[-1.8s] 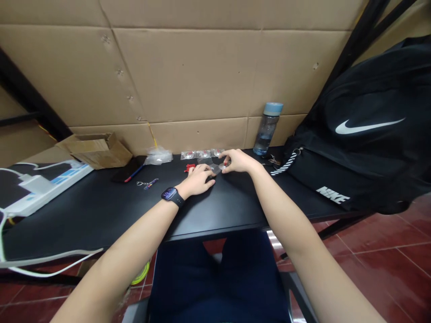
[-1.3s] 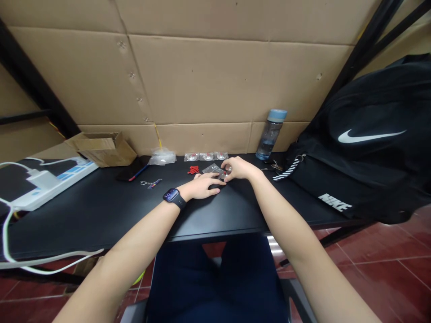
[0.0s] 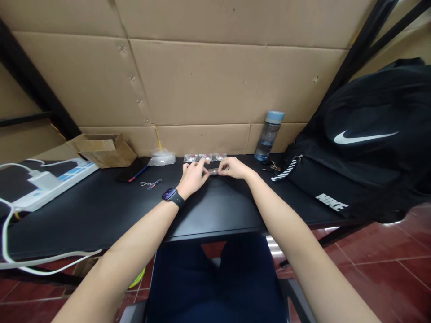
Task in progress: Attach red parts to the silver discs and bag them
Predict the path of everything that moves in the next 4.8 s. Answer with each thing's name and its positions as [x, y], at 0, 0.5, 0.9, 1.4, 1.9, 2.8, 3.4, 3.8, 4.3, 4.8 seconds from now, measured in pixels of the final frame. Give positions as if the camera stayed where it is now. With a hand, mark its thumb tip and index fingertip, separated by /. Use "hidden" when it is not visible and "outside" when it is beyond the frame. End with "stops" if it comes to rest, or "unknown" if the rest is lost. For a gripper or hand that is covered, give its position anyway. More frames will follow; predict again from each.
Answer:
small clear plastic bag: [213, 171] [212, 168] [213, 173] [215, 171] [210, 161] [217, 155] [221, 156] stops
silver discs with red parts: [215, 172] [213, 172] [214, 171] [215, 170] [212, 161] [217, 155] stops
left hand: [208, 175]/[209, 165] [204, 173]/[204, 164] [212, 178]/[212, 175] [206, 173]/[207, 166] [204, 166]/[201, 158] [193, 175]/[190, 172] [194, 173]/[194, 174] [195, 171]/[195, 174] [200, 168]/[200, 168] [200, 166]/[201, 168]
right hand: [220, 174]/[219, 174] [221, 172]/[216, 163] [219, 177]/[219, 176] [217, 169]/[221, 174] [214, 164]/[217, 164] [220, 159]/[221, 156] [228, 173]/[227, 165] stops

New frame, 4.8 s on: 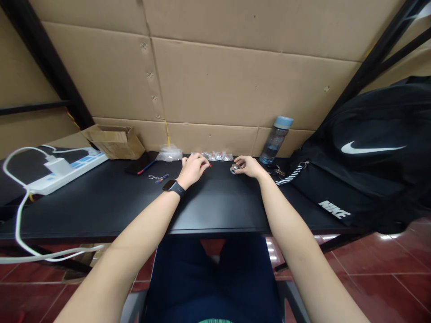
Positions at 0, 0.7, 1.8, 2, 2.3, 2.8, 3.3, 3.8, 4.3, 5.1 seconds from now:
silver disc: [234, 168] [234, 169] [223, 166] [223, 168] [221, 173] [222, 176] [215, 162] stops
right hand: [236, 173]/[234, 163] [235, 172]/[234, 165] [229, 169]/[227, 164] [222, 169]/[222, 167] [221, 176]/[220, 170] [224, 183]/[216, 175] [218, 168]/[216, 157] [214, 169]/[213, 156] [213, 167]/[216, 151] [214, 166]/[216, 152]

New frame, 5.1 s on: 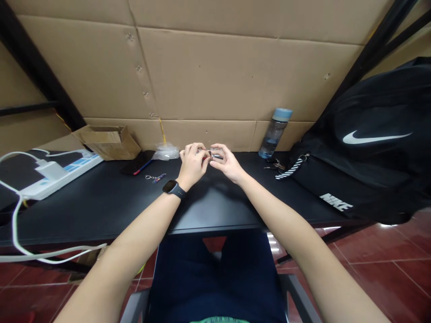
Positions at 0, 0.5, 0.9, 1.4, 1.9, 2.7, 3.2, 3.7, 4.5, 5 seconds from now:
silver disc: [211, 155] [211, 154] [212, 155] [220, 177] stops
small red part: [209, 157] [210, 157] [213, 162] [222, 174] [222, 174] [222, 174] [222, 174] [222, 174] [222, 174] [220, 169]
silver disc: hidden hidden hidden hidden [233, 165] [232, 164] [214, 153] [210, 154] [211, 154] [207, 166]
small red part: hidden hidden hidden hidden hidden [200, 166] [209, 155] [208, 155] [212, 161] [210, 168]
left hand: [208, 158]/[208, 158] [209, 159]/[209, 159] [214, 168]/[213, 164] [193, 171]/[192, 168] [192, 167]/[191, 169] [200, 163]/[200, 163] [208, 156]/[208, 156] [207, 158]/[208, 157] [211, 162]/[211, 163] [210, 168]/[209, 169]
right hand: [210, 163]/[212, 148] [213, 157]/[212, 161] [215, 161]/[214, 164] [221, 169]/[222, 171] [232, 169]/[231, 162] [231, 167]/[231, 160] [213, 162]/[215, 149] [210, 164]/[212, 152] [213, 163]/[213, 165] [215, 169]/[215, 166]

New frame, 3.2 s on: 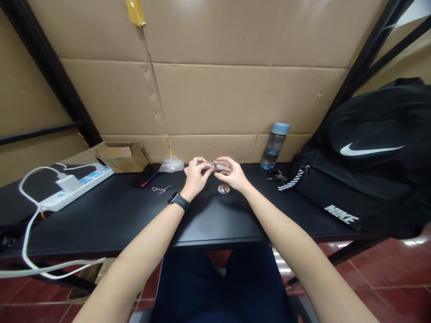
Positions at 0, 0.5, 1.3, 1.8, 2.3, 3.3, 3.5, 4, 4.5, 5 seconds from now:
silver disc: [224, 188] [224, 188] [224, 188] [224, 188] [219, 168] [221, 170] [223, 171] [230, 168] [234, 169] [237, 181]
small red part: [225, 187] [225, 187] [225, 187] [223, 181] [221, 175] [224, 171] [224, 171] [230, 169] [237, 168] [240, 179]
silver disc: [217, 166] [213, 167] [215, 167] [211, 178] [212, 168] [221, 170] [222, 171] [229, 168] [232, 168] [236, 182]
small red part: [212, 168] [211, 168] [216, 173] [214, 180] [211, 175] [221, 171] [222, 171] [229, 169] [235, 168] [239, 179]
small clear plastic bag: hidden hidden hidden hidden hidden hidden hidden [182, 156] [222, 183] [226, 185]
left hand: [211, 169]/[212, 169] [211, 170]/[212, 169] [214, 174]/[214, 175] [214, 180]/[213, 181] [209, 173]/[209, 174] [189, 181]/[182, 179] [182, 176]/[175, 175] [176, 161]/[180, 158] [220, 189]/[223, 187] [226, 199]/[233, 195]
right hand: [216, 175]/[218, 161] [214, 177]/[216, 165] [216, 175]/[216, 177] [219, 181]/[219, 178] [220, 175]/[221, 175] [217, 178]/[215, 167] [221, 177]/[217, 167] [228, 174]/[223, 164] [231, 177]/[227, 165] [240, 191]/[235, 183]

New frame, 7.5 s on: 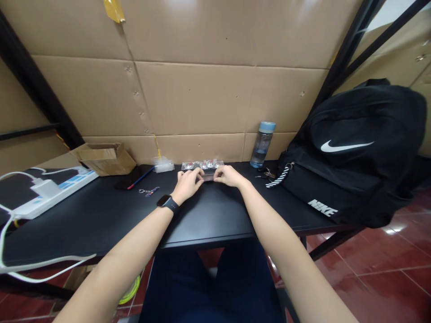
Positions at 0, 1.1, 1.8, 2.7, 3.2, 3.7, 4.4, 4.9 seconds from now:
small clear plastic bag: [209, 177] [209, 184] [205, 172] [206, 163] [218, 161] stops
silver disc: hidden hidden hidden hidden [226, 175] [223, 175] [205, 177] [207, 177]
left hand: [203, 181]/[204, 176] [207, 189]/[206, 186] [198, 174]/[199, 178] [191, 182]/[192, 181] [194, 179]/[194, 182] [196, 178]/[196, 177] [201, 175]/[202, 176] [203, 175]/[205, 177]
right hand: [215, 181]/[215, 180] [214, 191]/[214, 185] [210, 176]/[212, 178] [204, 166]/[207, 162] [228, 179]/[222, 171] [225, 174]/[221, 168] [204, 179]/[204, 168] [205, 182]/[208, 173]

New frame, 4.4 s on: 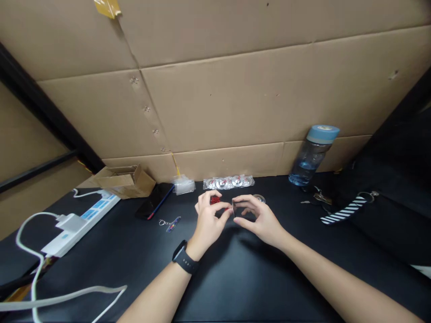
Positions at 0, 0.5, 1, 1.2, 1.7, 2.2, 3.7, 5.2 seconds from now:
silver disc: [234, 209] [238, 212] [240, 214] [238, 221] [243, 231] stops
small red part: [231, 208] [234, 209] [236, 213] [239, 216] [244, 225] [244, 225] [244, 225] hidden
silver disc: [259, 199] [259, 199] [259, 199] [259, 199] [259, 199] [258, 199] [256, 202] [238, 214]
small red part: hidden hidden hidden hidden hidden [214, 203] [225, 209] [234, 210]
left hand: [230, 209]/[231, 209] [233, 211]/[235, 213] [232, 212]/[235, 212] [231, 212]/[236, 206] [213, 204]/[216, 202] [215, 206]/[213, 204] [224, 210]/[223, 211] [232, 211]/[234, 211]
right hand: [236, 220]/[235, 202] [238, 227]/[240, 210] [242, 213]/[242, 218] [244, 215]/[242, 218] [246, 222]/[247, 225] [259, 204]/[254, 196] [253, 208]/[251, 198] [240, 224]/[241, 214]

